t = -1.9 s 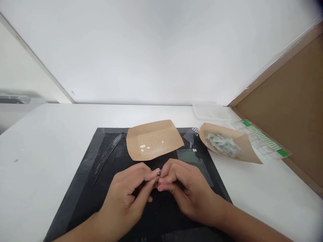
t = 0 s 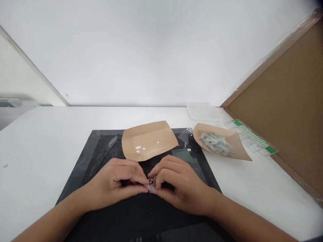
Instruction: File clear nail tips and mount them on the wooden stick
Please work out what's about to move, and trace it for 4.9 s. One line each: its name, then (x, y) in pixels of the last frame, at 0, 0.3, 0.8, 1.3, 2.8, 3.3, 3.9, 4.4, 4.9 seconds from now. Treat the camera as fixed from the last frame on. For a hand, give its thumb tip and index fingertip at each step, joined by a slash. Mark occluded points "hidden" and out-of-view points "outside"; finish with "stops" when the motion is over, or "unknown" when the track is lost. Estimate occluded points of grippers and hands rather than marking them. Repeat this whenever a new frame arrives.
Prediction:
small metal nail holder: hidden hidden hidden hidden hidden hidden (170, 172) (168, 161) (160, 188)
left hand: (145, 189)/(151, 188) (142, 188)/(150, 187) (144, 186)/(148, 186) (146, 187)/(149, 187) (146, 181)/(151, 183) (147, 195)/(153, 182) (149, 185)/(153, 182) (150, 188)/(153, 182) (149, 193)/(164, 183)
right hand: (153, 189)/(160, 190) (153, 191)/(155, 186) (152, 192)/(154, 185) (158, 189)/(155, 180) (158, 187)/(157, 178) (161, 189)/(159, 174) (171, 175)/(172, 175) (172, 160)/(169, 160) (161, 199)/(159, 166)

